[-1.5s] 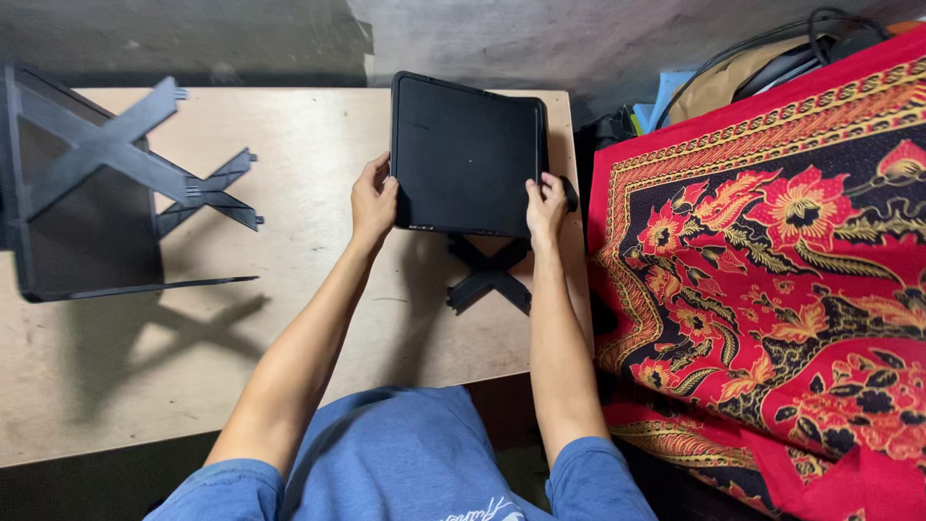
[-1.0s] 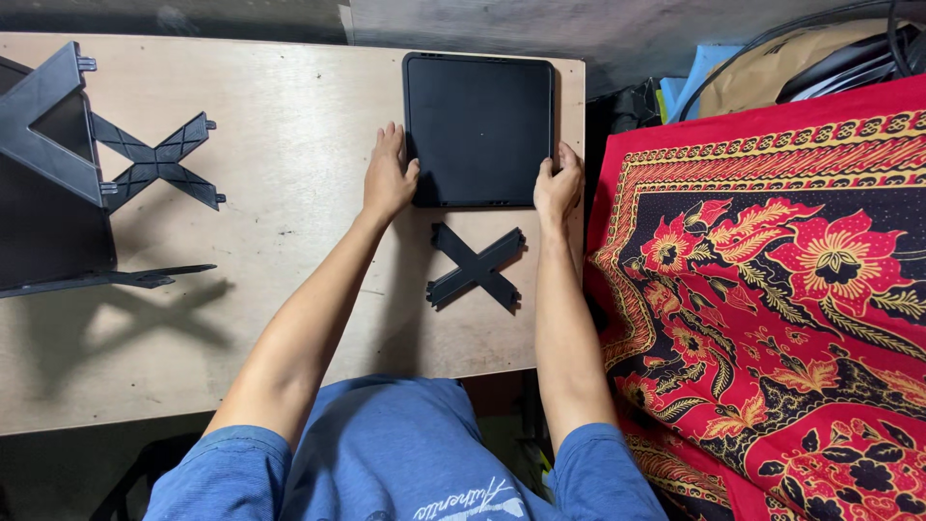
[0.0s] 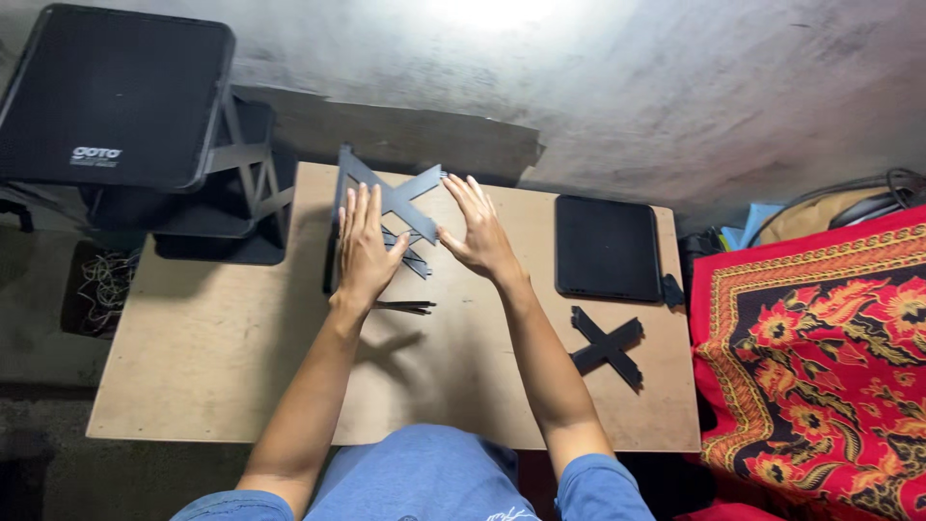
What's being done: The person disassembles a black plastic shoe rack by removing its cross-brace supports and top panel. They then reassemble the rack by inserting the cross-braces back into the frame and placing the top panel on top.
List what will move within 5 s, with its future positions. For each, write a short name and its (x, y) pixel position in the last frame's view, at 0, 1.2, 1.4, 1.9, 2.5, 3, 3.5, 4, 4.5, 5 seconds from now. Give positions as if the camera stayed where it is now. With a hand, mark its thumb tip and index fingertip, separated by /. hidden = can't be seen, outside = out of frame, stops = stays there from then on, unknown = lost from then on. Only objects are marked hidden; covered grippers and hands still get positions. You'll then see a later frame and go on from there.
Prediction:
black square shelf panel: (337, 224) (376, 235) (375, 235) (373, 239) (383, 226) (384, 222) (383, 222) (379, 237) (363, 236) (363, 236)
black X-shaped cross-brace: (394, 198) (431, 223) (425, 225) (418, 228) (428, 231) (431, 232) (429, 235) (438, 247) (459, 237) (492, 258)
black X-shaped cross-brace: (391, 305) (394, 325) (394, 324) (387, 325) (389, 325) (387, 326) (386, 326) (385, 330) (375, 328) (375, 328)
black X-shaped cross-brace: (396, 249) (412, 264) (413, 265) (410, 265) (411, 266) (412, 267) (413, 267) (414, 268) (401, 264) (401, 264)
left hand: (409, 236)/(373, 186) (384, 233)/(354, 187) (400, 206)/(375, 157) (389, 197)/(395, 155) (389, 202)/(398, 158) (392, 203)/(401, 158) (393, 205)/(401, 160) (394, 206)/(400, 158) (420, 201)/(409, 169) (463, 262)/(468, 237)
right hand: (437, 232)/(447, 180) (425, 239)/(428, 185) (420, 244)/(423, 185) (424, 236)/(419, 201) (434, 241)/(428, 198) (424, 249)/(432, 200) (423, 251)/(435, 200) (427, 262)/(441, 213) (447, 237)/(469, 192) (473, 262)/(513, 212)

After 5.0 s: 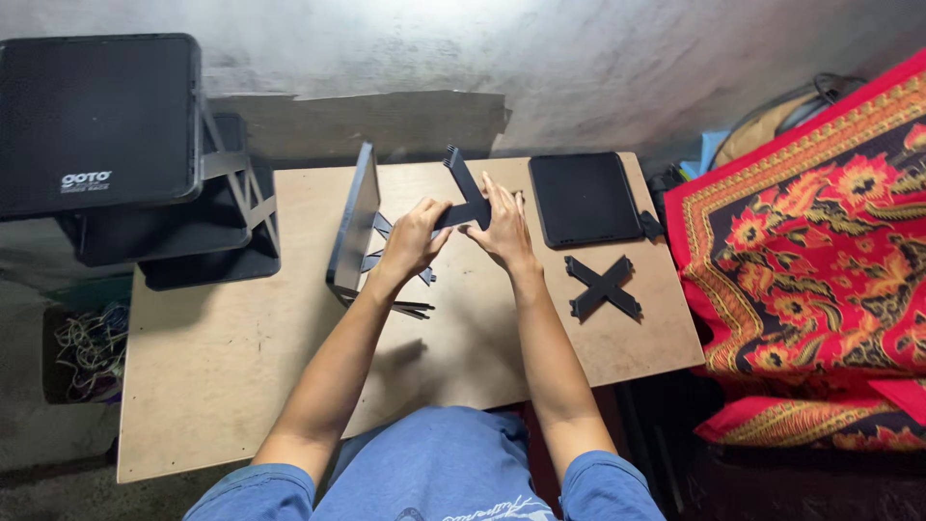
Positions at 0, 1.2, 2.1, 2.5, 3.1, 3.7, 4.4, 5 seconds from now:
black square shelf panel: (354, 224) (354, 224) (325, 238) (333, 227) (334, 202) (325, 239) (344, 241) (339, 246)
black X-shaped cross-brace: (479, 210) (584, 268) (600, 290) stops
black X-shaped cross-brace: (391, 304) (391, 304) (374, 326) (362, 312) (372, 284) (375, 261) (391, 250) (395, 247)
black X-shaped cross-brace: (394, 249) (394, 249) (394, 249) (386, 262) (381, 292) (374, 326) (385, 331) (374, 336)
left hand: (452, 228)/(451, 203) (563, 300)/(552, 264) (368, 258)/(337, 225) (344, 262)/(308, 233) (336, 265)/(320, 198) (340, 229)/(327, 182) (354, 230)/(338, 183) (343, 235)/(337, 182)
right hand: (460, 230)/(487, 173) (592, 293)/(608, 264) (377, 309)/(368, 269) (364, 305)/(358, 301) (378, 272)/(374, 260) (380, 278)/(366, 208) (388, 269)/(382, 218) (401, 253)/(387, 223)

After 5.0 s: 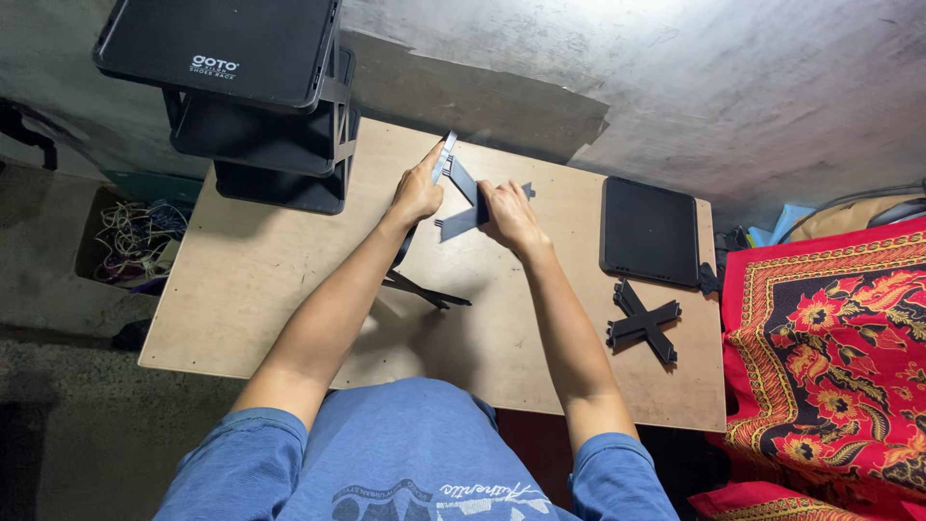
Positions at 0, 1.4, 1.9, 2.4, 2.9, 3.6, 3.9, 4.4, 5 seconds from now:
black square shelf panel: (427, 195) (416, 199) (416, 199) (416, 199) (416, 199) (407, 196) (415, 189) (476, 185) (474, 198)
black X-shaped cross-brace: (483, 211) (617, 252) (660, 291) (641, 300) (643, 325) stops
black X-shaped cross-brace: (427, 292) (433, 278) (433, 278) (433, 278) (433, 278) (405, 298) (406, 275) (492, 268) (520, 249)
left hand: (429, 188)/(441, 136) (579, 262)/(583, 239) (631, 305)/(629, 285) (618, 323)/(615, 283) (557, 260)/(548, 218) (422, 229)/(392, 182) (417, 223)/(385, 180) (456, 238)/(460, 187) (477, 222)/(476, 178)
right hand: (479, 221)/(478, 189) (589, 269)/(638, 230) (662, 320)/(673, 303) (642, 324)/(660, 303) (564, 279)/(576, 247) (384, 293)/(382, 279) (398, 274)/(402, 268) (471, 241)/(468, 227) (497, 271)/(510, 206)

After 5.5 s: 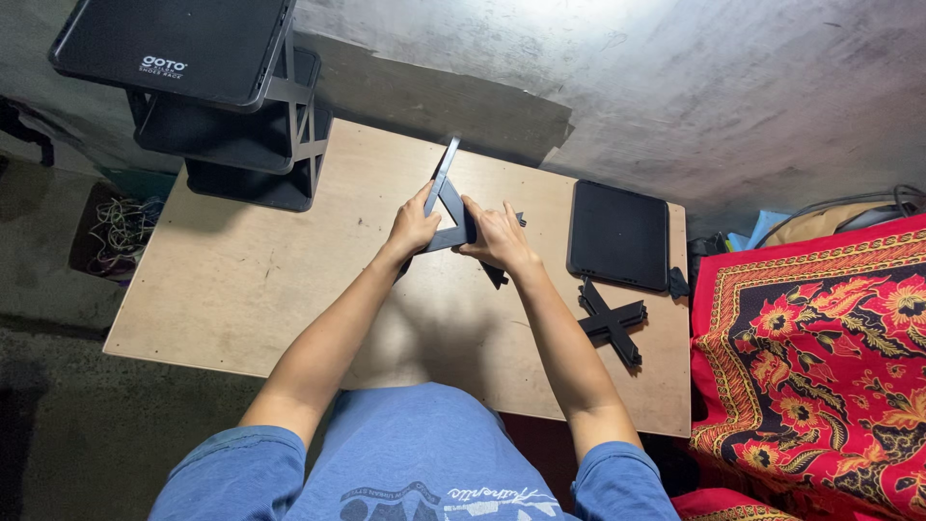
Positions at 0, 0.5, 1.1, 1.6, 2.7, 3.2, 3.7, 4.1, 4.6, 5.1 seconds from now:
black square shelf panel: (433, 195) (430, 198) (435, 195) (446, 197) (454, 196) (459, 185) stops
black X-shaped cross-brace: (472, 233) (465, 234) (471, 232) (481, 231) (483, 228) (485, 231) (487, 231) (484, 233) (477, 245) (496, 249)
left hand: (435, 211)/(431, 174) (428, 205)/(437, 162) (431, 205)/(439, 156) (452, 221)/(448, 167) (444, 216)/(440, 172) (456, 191)/(476, 155) (457, 187)/(480, 151) (461, 188)/(480, 153) (444, 188)/(465, 150) (449, 193)/(472, 151)
right hand: (458, 254)/(465, 194) (460, 247)/(461, 207) (467, 245)/(467, 197) (467, 240)/(477, 205) (468, 242)/(487, 202) (475, 241)/(488, 204) (477, 242)/(491, 206) (472, 237)/(489, 201) (463, 242)/(487, 215) (473, 258)/(515, 212)

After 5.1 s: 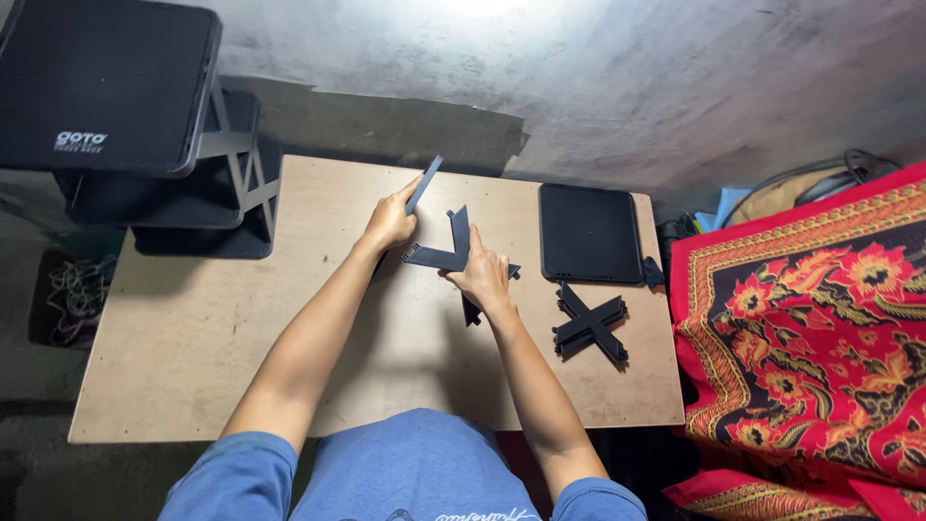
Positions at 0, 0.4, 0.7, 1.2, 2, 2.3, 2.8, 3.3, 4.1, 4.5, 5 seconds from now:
black square shelf panel: (409, 207) (477, 233) (547, 236) (601, 216) (630, 192) (624, 206) (617, 206) (624, 205) stops
black X-shaped cross-brace: (464, 263) (572, 288) (610, 305) (626, 307) stops
black tiered GOTO shoe rack: (137, 133) (137, 133) (137, 133) (137, 133) (137, 133) (137, 133) (137, 133) (137, 133) (137, 133) (244, 124) (305, 146)
left hand: (405, 217)/(422, 170) (464, 230)/(470, 175) (522, 236)/(528, 184) (564, 219)/(569, 166) (577, 180)/(551, 173) (576, 214)/(551, 201) (582, 232)/(556, 211) (541, 257)/(525, 224) (326, 243)/(280, 210) (248, 240)/(195, 219) (174, 203)/(76, 174)
right hand: (442, 278)/(477, 224) (549, 295)/(586, 258) (598, 319)/(611, 283) (602, 286)/(619, 262) (655, 237)/(654, 228) (652, 234)/(651, 227) (644, 243)/(652, 237) (581, 263)/(591, 245) (346, 186)/(351, 162) (238, 114)/(247, 117) (336, 144)/(332, 153)

